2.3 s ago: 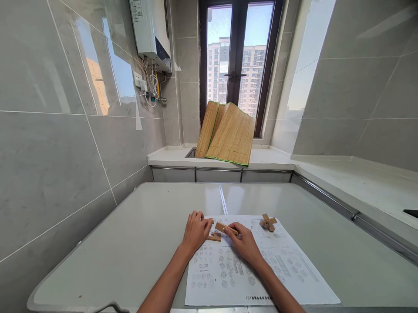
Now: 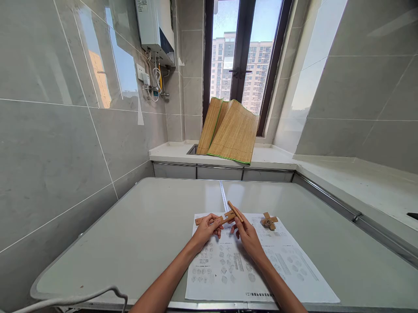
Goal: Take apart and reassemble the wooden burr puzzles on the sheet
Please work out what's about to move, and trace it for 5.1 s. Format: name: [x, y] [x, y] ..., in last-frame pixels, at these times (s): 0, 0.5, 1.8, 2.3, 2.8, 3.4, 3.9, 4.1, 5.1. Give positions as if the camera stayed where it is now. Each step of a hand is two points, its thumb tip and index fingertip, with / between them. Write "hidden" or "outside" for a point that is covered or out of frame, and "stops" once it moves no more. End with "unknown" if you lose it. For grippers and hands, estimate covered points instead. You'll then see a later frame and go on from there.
notched wooden puzzle slat: [233, 210] [230, 211] [221, 214] [220, 214] [220, 214] [220, 213] [220, 215] [221, 215] [199, 202]
slotted wooden puzzle slat: [227, 217] [225, 218] [225, 212] [225, 212] [227, 212] [227, 211] [225, 212] [226, 212] [199, 199]
left hand: [223, 219]/[220, 223] [222, 219]/[220, 223] [223, 217]/[222, 221] [222, 219]/[222, 221] [222, 219]/[222, 220] [224, 218]/[224, 219] [222, 219]/[223, 219] [222, 218]/[223, 219] [199, 203]/[198, 207]
right hand: [237, 218]/[233, 207] [237, 219]/[232, 209] [229, 227]/[223, 215] [230, 227]/[223, 216] [231, 226]/[223, 216] [231, 226]/[223, 218] [229, 227]/[222, 217] [230, 227]/[223, 216] [218, 225]/[212, 218]

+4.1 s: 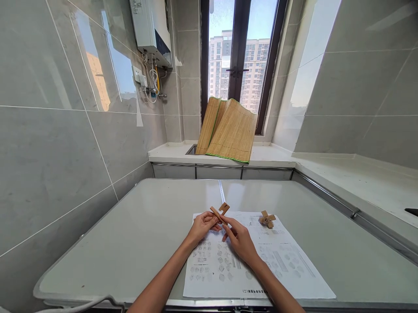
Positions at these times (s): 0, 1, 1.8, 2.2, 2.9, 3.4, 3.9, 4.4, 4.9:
notched wooden puzzle slat: [217, 215] [196, 202] [209, 211] [214, 219] [215, 219] [216, 219] [217, 219] [215, 216] [214, 216]
slotted wooden puzzle slat: [222, 211] [197, 199] [213, 209] [215, 217] [219, 215] stops
flat wooden puzzle slat: hidden [203, 220] [229, 204] [216, 212] [214, 215] [216, 217] [218, 218] [214, 215] [214, 213]
left hand: [219, 218]/[220, 218] [196, 203]/[196, 207] [209, 214]/[209, 217] [215, 220]/[215, 225] [216, 224]/[215, 225] [216, 223]/[217, 213] [217, 223]/[217, 217] [216, 223]/[216, 213] [213, 222]/[215, 210]
right hand: [226, 226]/[220, 216] [215, 225]/[210, 218] [234, 208]/[232, 210] [225, 217]/[221, 208] [222, 219]/[225, 210] [221, 219]/[225, 211] [222, 219]/[223, 220] [220, 217]/[219, 224] [219, 217]/[216, 227]

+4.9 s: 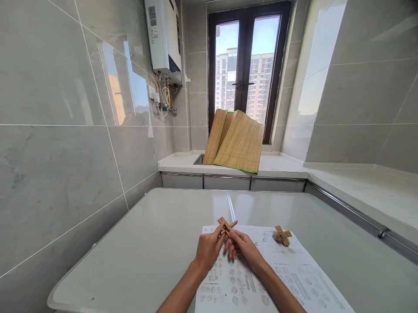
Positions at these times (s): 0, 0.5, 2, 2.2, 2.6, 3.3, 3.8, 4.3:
notched wooden puzzle slat: [225, 228] [227, 226] [227, 229] [228, 227] [228, 227] [232, 225] [251, 221] [266, 226]
left hand: [224, 234]/[226, 221] [225, 232]/[226, 224] [223, 231]/[225, 232] [224, 230]/[226, 231] [224, 231]/[227, 233] [225, 230]/[228, 231] [226, 233]/[226, 231] [225, 234]/[226, 235]
right hand: [230, 229]/[227, 239] [231, 228]/[227, 238] [229, 233]/[227, 243] [231, 230]/[228, 239] [232, 230]/[228, 240] [234, 227]/[232, 237] [250, 221]/[248, 227] [265, 221]/[263, 227]

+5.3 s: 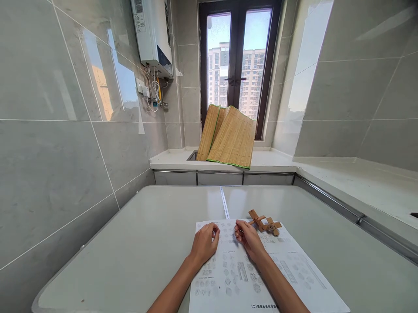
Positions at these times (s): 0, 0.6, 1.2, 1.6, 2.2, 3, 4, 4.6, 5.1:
light wooden burr puzzle: [272, 227] [272, 227] [274, 226] [273, 216] [222, 226] [220, 226] [211, 230] stops
small light wooden key stick: hidden hidden hidden hidden hidden hidden [225, 221] [222, 234] hidden
left hand: [218, 232]/[219, 235] [217, 231]/[219, 234] [218, 232]/[220, 235] [218, 232]/[220, 235] [222, 226]/[228, 225] [228, 235]/[224, 220] [220, 237]/[213, 226] [221, 238]/[214, 228] [219, 237]/[219, 225]
right hand: [236, 220]/[238, 225] [268, 214]/[263, 228] [274, 218]/[270, 226] [269, 214]/[263, 220] [223, 233]/[221, 240] [225, 232]/[222, 227] [233, 223]/[231, 224] [224, 232]/[226, 234] [223, 235]/[219, 235]

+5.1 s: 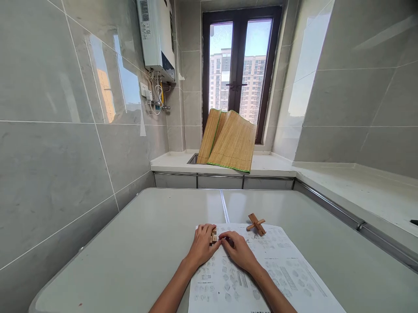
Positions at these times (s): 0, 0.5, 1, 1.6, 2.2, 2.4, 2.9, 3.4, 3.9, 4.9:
notched wooden puzzle slat: [256, 224] [256, 224] [256, 224] [230, 221] [223, 232] [221, 230] [223, 231] [224, 235] stops
light wooden burr puzzle: [214, 237] [208, 231] [204, 230] [199, 229] stops
left hand: [219, 241]/[219, 229] [213, 232]/[209, 218] [216, 234]/[215, 222] [218, 226]/[219, 223] [220, 239]/[231, 229] [221, 242]/[227, 225] [225, 234]/[223, 222] [220, 228]/[223, 225] [219, 230]/[222, 227] [233, 253]/[225, 225]
right hand: [224, 239]/[219, 239] [232, 225]/[230, 228] [260, 219]/[253, 225] [235, 225]/[241, 239] [230, 235]/[236, 251] [228, 233]/[230, 247] [229, 226]/[229, 240] [228, 229]/[227, 237] [229, 229]/[227, 237] [230, 230]/[226, 232]

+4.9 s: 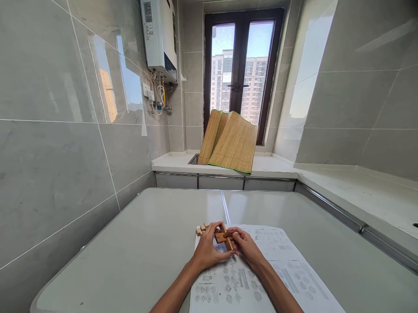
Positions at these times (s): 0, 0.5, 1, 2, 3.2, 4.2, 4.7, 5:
left hand: [235, 254]/[226, 225] [230, 250]/[222, 225] [230, 253]/[222, 224] [230, 250]/[223, 226] [229, 250]/[222, 224] [222, 241]/[216, 217] [226, 241]/[215, 218] [228, 245]/[218, 222]
right hand: [231, 230]/[227, 233] [230, 230]/[225, 233] [230, 232]/[225, 232] [229, 233]/[227, 231] [231, 233]/[228, 234] [234, 229]/[236, 218] [227, 243]/[228, 230] [232, 229]/[228, 224]

